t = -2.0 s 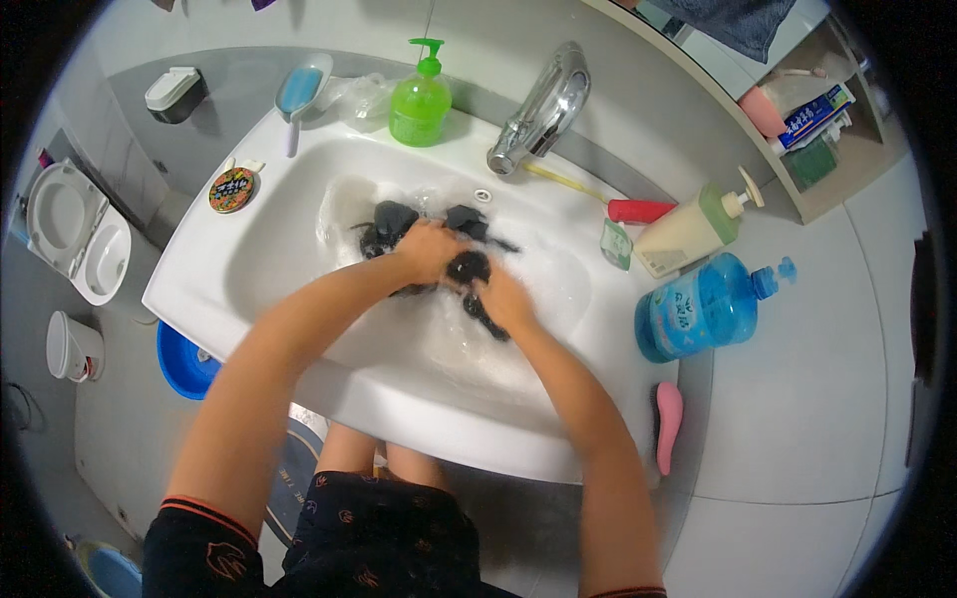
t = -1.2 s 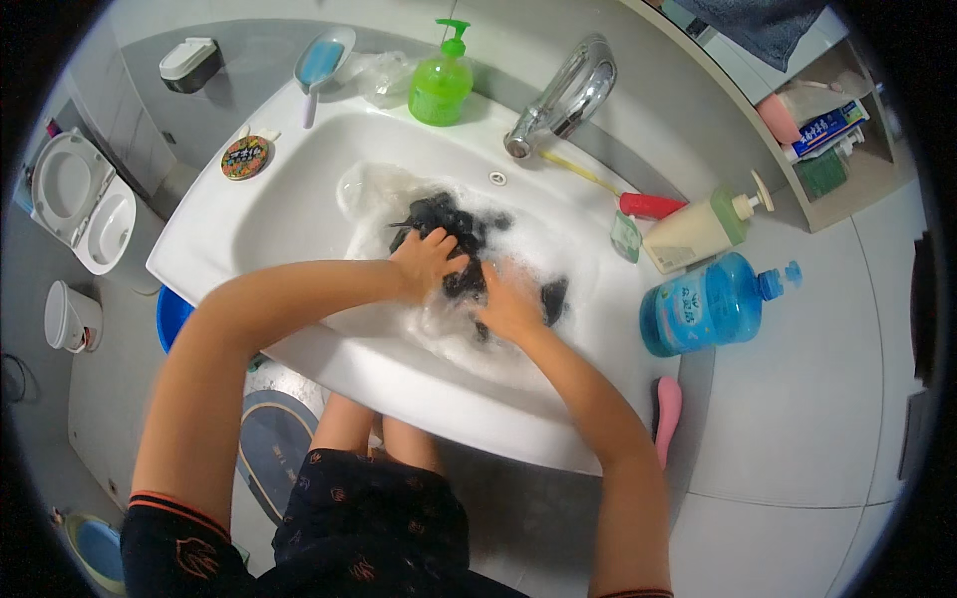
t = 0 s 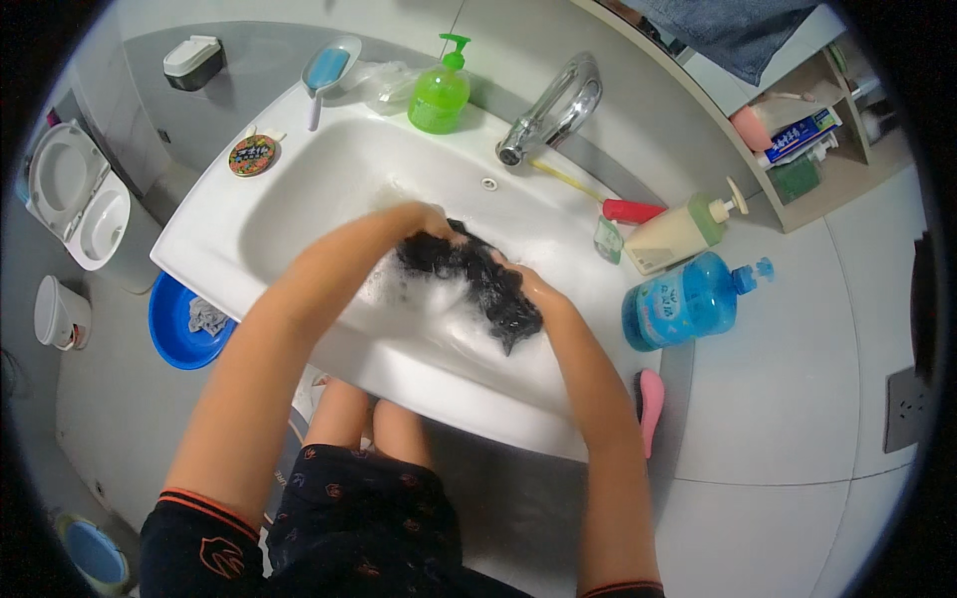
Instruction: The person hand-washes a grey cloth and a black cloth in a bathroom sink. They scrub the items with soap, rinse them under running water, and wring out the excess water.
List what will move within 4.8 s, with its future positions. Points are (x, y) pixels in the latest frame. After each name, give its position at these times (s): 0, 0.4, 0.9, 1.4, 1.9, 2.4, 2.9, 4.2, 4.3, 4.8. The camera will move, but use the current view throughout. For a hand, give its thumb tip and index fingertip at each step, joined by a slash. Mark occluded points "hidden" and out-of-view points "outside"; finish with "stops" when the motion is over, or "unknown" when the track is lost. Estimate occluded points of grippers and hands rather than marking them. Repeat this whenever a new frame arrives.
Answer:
black cloth: (471, 272) (463, 250) (451, 273) (470, 241) (453, 262) (441, 275) (426, 246) (431, 250) (432, 248) (424, 239)
left hand: (474, 248)/(451, 236) (447, 316)/(482, 254) (451, 242)/(444, 241) (409, 172)/(418, 146) (418, 185)/(435, 147) (409, 273)/(395, 249) (428, 211)/(463, 181) (457, 212)/(470, 223) (468, 198)/(483, 223) (479, 202)/(495, 218)
right hand: (503, 253)/(494, 274) (470, 317)/(489, 259) (491, 247)/(477, 265) (570, 251)/(558, 259) (538, 299)/(558, 264) (522, 325)/(528, 301) (509, 298)/(528, 272) (508, 267)/(505, 255) (495, 254)/(491, 241) (471, 204)/(491, 203)

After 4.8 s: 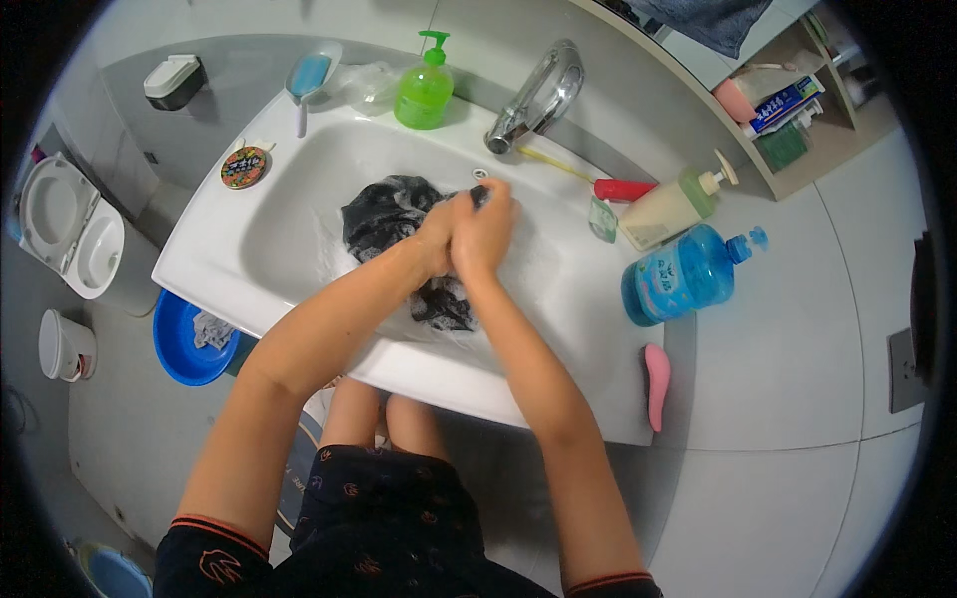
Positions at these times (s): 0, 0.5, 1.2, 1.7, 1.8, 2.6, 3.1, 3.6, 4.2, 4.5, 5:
black cloth: (410, 233) (430, 250) (433, 251) (415, 234) (403, 227) (432, 256) (401, 236) (416, 237) (433, 259) (428, 257) (433, 237)
left hand: (459, 191)/(478, 204) (468, 218)/(463, 212) (457, 196)/(459, 215) (451, 197)/(470, 208) (449, 202)/(468, 214) (467, 215)/(460, 210) (459, 189)/(471, 212) (449, 198)/(469, 218) (461, 231)/(456, 214) (474, 216)/(463, 218) (446, 196)/(465, 212)
right hand: (452, 193)/(471, 190) (513, 219)/(527, 216) (488, 253)/(484, 240) (435, 209)/(446, 190) (412, 233)/(422, 213) (494, 275)/(503, 251) (445, 252)/(436, 249) (422, 223)/(436, 223) (495, 276)/(507, 254) (490, 266)/(498, 252) (407, 244)/(418, 248)

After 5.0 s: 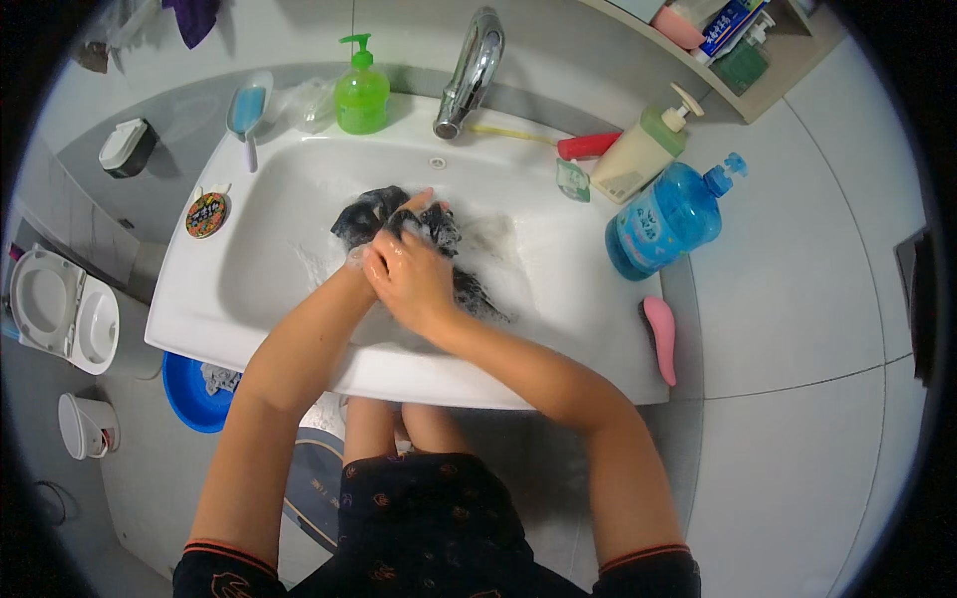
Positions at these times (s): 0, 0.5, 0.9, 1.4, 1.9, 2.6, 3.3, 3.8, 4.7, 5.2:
black cloth: (407, 236) (419, 251) (408, 263) (423, 258) (429, 230) (433, 257) (437, 259) (427, 265) stops
left hand: (413, 192)/(436, 203) (426, 187)/(435, 191) (419, 262)/(409, 215) (400, 270)/(413, 228) (390, 184)/(397, 188) (395, 202)/(401, 186) (417, 192)/(433, 208) (399, 185)/(401, 191) (416, 191)/(436, 199) (411, 189)/(393, 179)
right hand: (379, 249)/(391, 250) (463, 206)/(475, 199) (446, 258)/(455, 240) (504, 257)/(499, 244) (550, 209)/(550, 177) (462, 221)/(473, 213) (435, 185)/(457, 174) (475, 250)/(477, 233) (409, 178)/(434, 170) (484, 246)/(489, 224)

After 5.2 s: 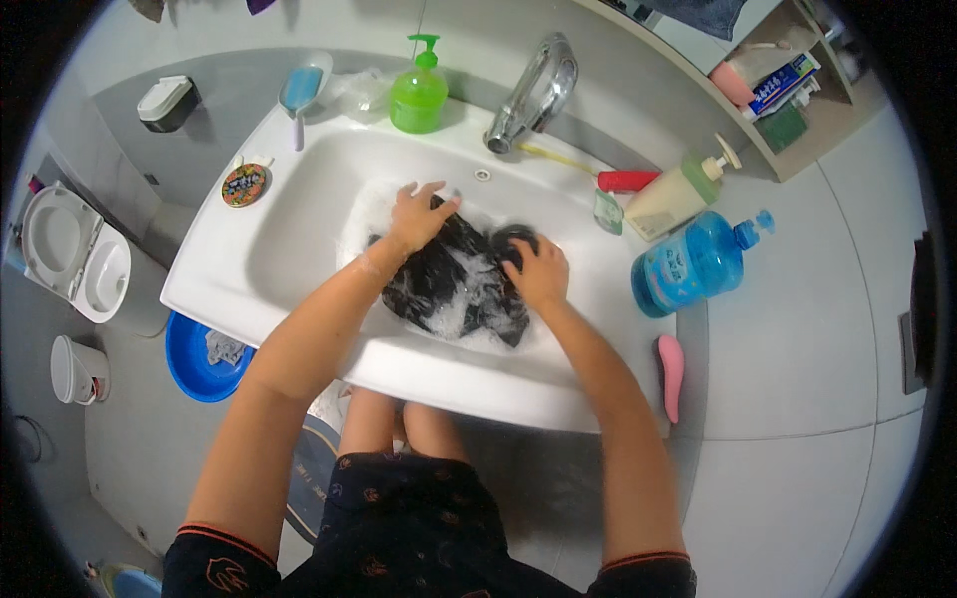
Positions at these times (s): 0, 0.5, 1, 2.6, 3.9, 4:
black cloth: (453, 278) (435, 273) (455, 279) (473, 260) (464, 251) (467, 252)
left hand: (456, 197)/(437, 182) (423, 169)/(445, 191) (438, 188)/(465, 198) (483, 213)/(487, 227) (466, 334)/(474, 315) (458, 304)/(464, 286)
right hand: (514, 263)/(522, 243) (441, 245)/(443, 232) (409, 199)/(423, 199) (527, 312)/(535, 275) (511, 320)/(508, 303) (530, 313)/(530, 299)

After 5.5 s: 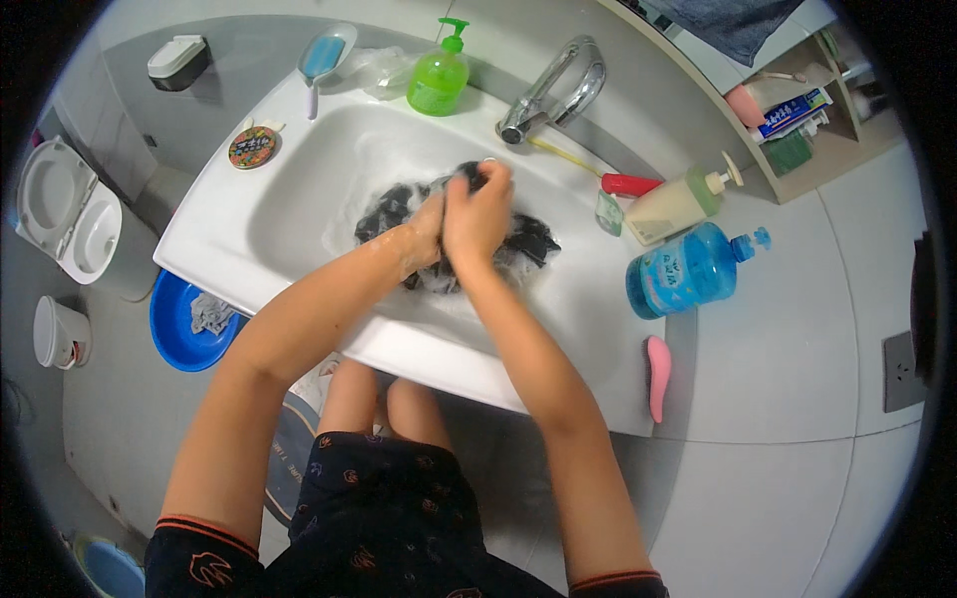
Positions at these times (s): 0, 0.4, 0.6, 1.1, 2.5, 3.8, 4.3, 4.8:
black cloth: (446, 233) (456, 240) (454, 238) (459, 235) (458, 238) (440, 240) (460, 253) (443, 247)
left hand: (462, 191)/(483, 200) (464, 233)/(456, 215) (441, 246)/(454, 223) (466, 196)/(473, 209) (452, 189)/(449, 197) (463, 208)/(480, 212) (470, 233)/(462, 218) (463, 215)/(459, 212)
right hand: (463, 177)/(486, 172) (512, 228)/(523, 216) (484, 314)/(487, 293) (529, 262)/(510, 250) (495, 280)/(508, 234) (440, 203)/(455, 201) (511, 272)/(518, 242) (486, 298)/(494, 275)

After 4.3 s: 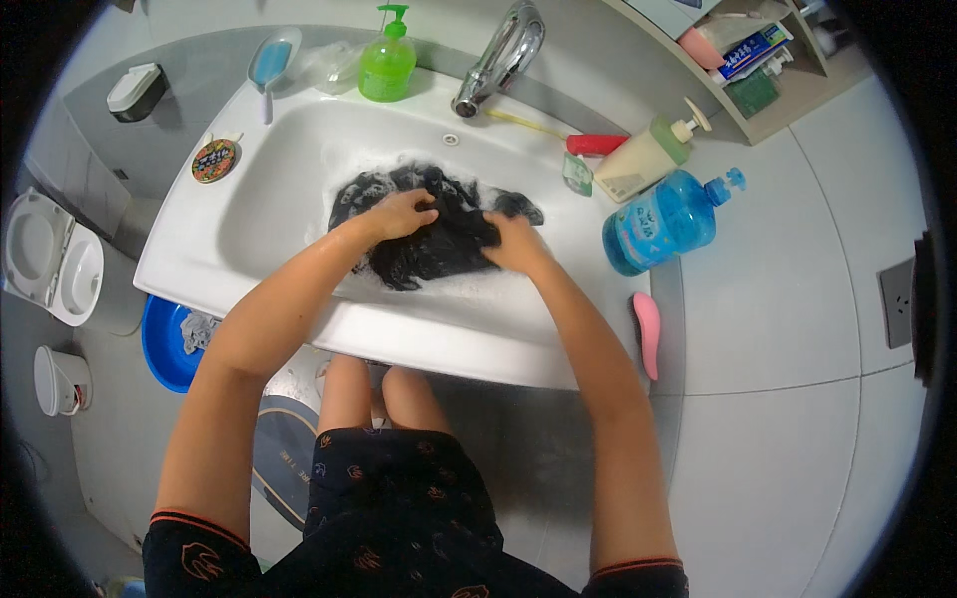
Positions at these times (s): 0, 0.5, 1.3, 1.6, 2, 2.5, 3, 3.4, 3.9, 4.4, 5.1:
black cloth: (431, 235) (413, 232) (400, 211) (404, 210) (401, 214) (422, 223) (450, 217) (448, 233) (448, 234) (439, 233) (473, 221)
left hand: (437, 213)/(429, 200) (429, 197)/(425, 195) (422, 174)/(439, 172) (407, 186)/(424, 185) (411, 199)/(424, 205) (427, 173)/(408, 151) (434, 237)/(428, 183) (426, 242)/(422, 203) (416, 178)/(384, 153) (413, 245)/(414, 193) (437, 166)/(416, 134)
right hand: (484, 246)/(488, 216) (463, 276)/(468, 252) (395, 159)/(417, 144) (346, 214)/(369, 195) (371, 201)/(391, 201) (430, 229)/(443, 179) (449, 259)/(461, 231) (476, 221)/(483, 246) (485, 186)/(499, 170) (410, 248)/(420, 202) (544, 142)/(491, 148)

